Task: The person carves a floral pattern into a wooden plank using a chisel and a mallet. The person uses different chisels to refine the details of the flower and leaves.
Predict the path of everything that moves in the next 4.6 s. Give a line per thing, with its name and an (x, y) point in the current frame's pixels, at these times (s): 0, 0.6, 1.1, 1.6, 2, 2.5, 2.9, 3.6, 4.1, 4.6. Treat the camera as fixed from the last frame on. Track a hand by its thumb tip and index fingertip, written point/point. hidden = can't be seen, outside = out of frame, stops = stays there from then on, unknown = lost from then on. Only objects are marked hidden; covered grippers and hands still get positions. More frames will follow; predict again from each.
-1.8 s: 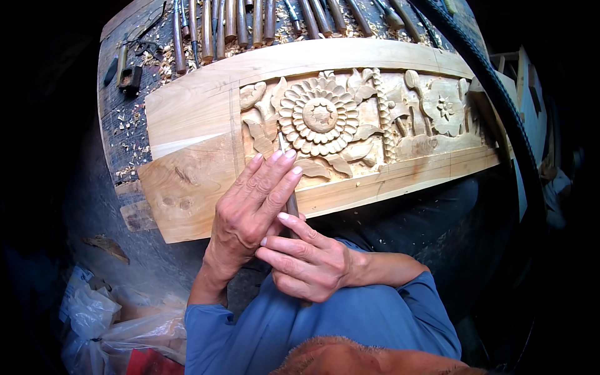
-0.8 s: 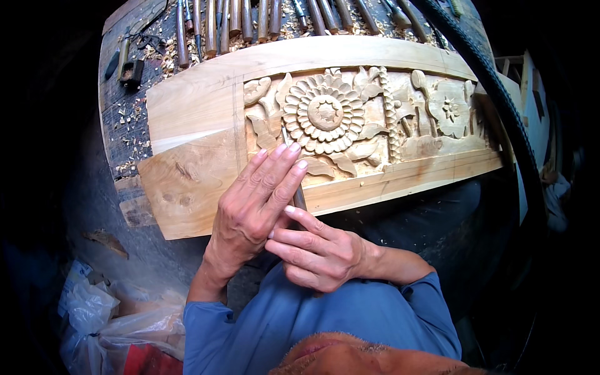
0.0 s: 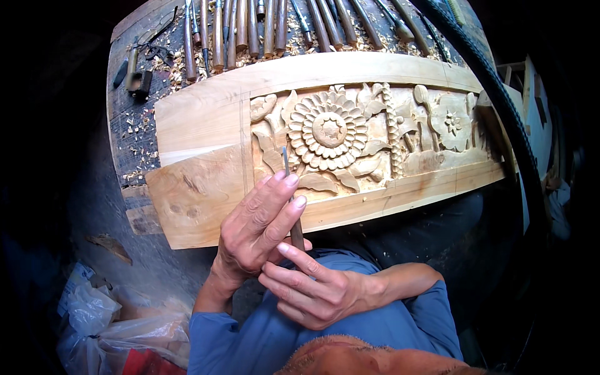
narrow chisel with long brown wooden handle: (297, 236) (299, 220) (299, 219) (302, 219) (295, 228) (301, 222) (302, 221) (312, 215) (311, 238) (306, 225)
left hand: (309, 238)/(299, 194) (285, 218)/(298, 188) (288, 219)/(301, 191) (292, 216)/(299, 186) (286, 221)/(289, 193) (290, 222)/(293, 191) (291, 222)/(293, 184) (308, 222)/(304, 172) (299, 221)/(307, 204) (282, 221)/(287, 201)
right hand: (285, 299)/(288, 288) (286, 282)/(291, 277) (285, 276)/(287, 270) (294, 288)/(281, 272) (299, 285)/(273, 260) (289, 286)/(288, 277) (290, 284)/(288, 274) (320, 297)/(317, 283) (308, 293)/(304, 283) (317, 251)/(323, 213)

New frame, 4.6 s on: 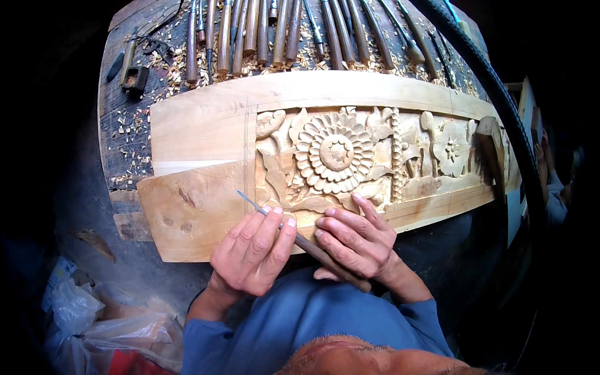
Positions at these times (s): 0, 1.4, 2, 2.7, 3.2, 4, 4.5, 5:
narrow chisel with long brown wooden handle: (305, 244) (383, 206) (348, 204) (324, 143) (403, 275) (193, 115) (188, 121) (195, 113)
left hand: (282, 239)/(289, 221) (346, 224)/(333, 190) (345, 216)/(330, 184) (339, 249)/(347, 233) (329, 249)/(328, 236) (267, 143)/(250, 125) (267, 139)/(254, 125) (277, 142)/(264, 133)
right hand: (313, 267)/(322, 231) (494, 287)/(398, 220) (450, 300)/(365, 200) (283, 55)/(275, 139) (421, 259)/(379, 262) (483, 144)/(500, 140) (476, 137)/(496, 129) (482, 140)/(507, 139)

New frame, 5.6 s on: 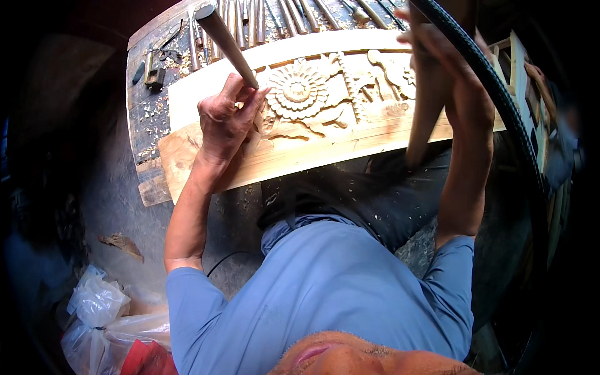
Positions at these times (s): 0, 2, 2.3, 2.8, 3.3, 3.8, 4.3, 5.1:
narrow chisel with long brown wooden handle: (236, 56) (235, 47) (240, 50) (243, 57) (274, 74) (205, 67) (210, 73) (219, 64)
wooden mallet: (431, 70) hidden outside hidden hidden hidden hidden (281, 4)
left hand: (261, 95)/(252, 87) (262, 93)/(256, 91) (261, 95)/(255, 93) (262, 96)/(256, 94) (265, 95)/(260, 93) (252, 89)/(245, 76) (254, 102)/(250, 89) (261, 97)/(254, 82)
right hand: (436, 41)/(424, 9) outside outside outside outside outside outside outside

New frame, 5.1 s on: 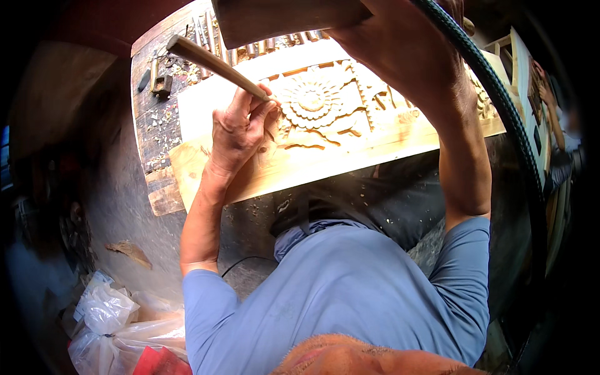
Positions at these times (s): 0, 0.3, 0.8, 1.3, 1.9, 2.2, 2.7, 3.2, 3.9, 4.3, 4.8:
narrow chisel with long brown wooden handle: (229, 73) (235, 76) (233, 79) (227, 66) (248, 64) (253, 68) (240, 59) (236, 63) (214, 92) (181, 92) (104, 129)
wooden mallet: (305, 17) (299, 6) outside outside outside (256, 18) outside (297, 5) outside (462, 64) (465, 96)
left hand: (272, 106)/(265, 91) (273, 105)/(268, 91) (266, 100)/(263, 89) (265, 99)/(263, 87) (277, 103)/(270, 90) (279, 107)/(270, 93) (276, 101)/(269, 90) (272, 101)/(269, 92) (260, 103)/(257, 94) (231, 87)/(226, 77) (129, 103)/(131, 102)
right hand: (318, 3)/outside (320, 1)/outside outside (330, 12)/outside (317, 5)/outside outside outside outside outside (439, 59)/(450, 32) (451, 91)/(468, 72)

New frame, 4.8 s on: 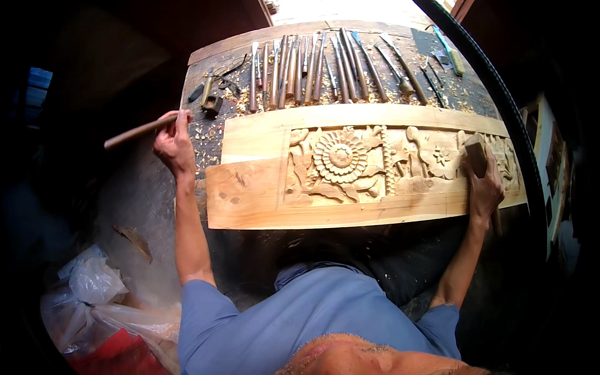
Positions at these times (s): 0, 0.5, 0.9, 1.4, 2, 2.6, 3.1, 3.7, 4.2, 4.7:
narrow chisel with long brown wooden handle: (153, 126) (180, 93) (214, 156) (328, 240) (319, 229) (315, 227) (315, 227) (323, 223) stops
left hand: (182, 111)/(183, 111) (198, 94)/(196, 96) (231, 124)/(227, 118) (320, 211)/(316, 195) (316, 207)/(314, 192) (314, 205)/(314, 190) unknown
right hand: (469, 162)/(488, 145) (468, 158)/(484, 143) (411, 195)/(432, 175) (313, 248)/(326, 219) (314, 238)/(319, 217) (310, 243)/(314, 225) (309, 240)/(313, 221) (318, 236)/(317, 217) (319, 242)/(323, 221) (320, 236)/(324, 214)

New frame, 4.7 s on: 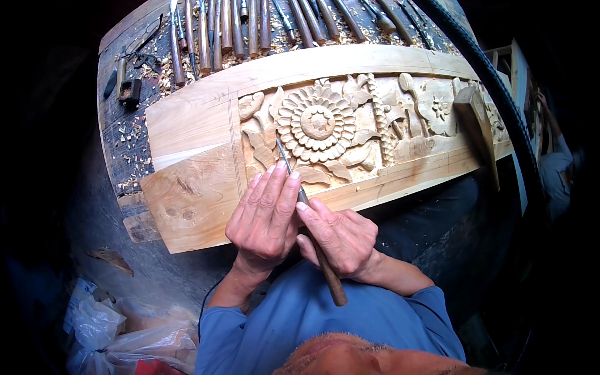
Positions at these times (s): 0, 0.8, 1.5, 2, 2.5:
narrow chisel with long brown wooden handle: (310, 223) (299, 224) (406, 184) (440, 136) (437, 140)
left hand: (292, 195)/(295, 170) (284, 197)/(282, 172) (290, 224)/(289, 213) (268, 210)/(246, 192) (263, 203)/(247, 189)
right hand: (306, 233)/(308, 207) (300, 230)/(296, 210) (401, 171)/(409, 149) (434, 141)/(441, 123) (429, 137)/(437, 118)

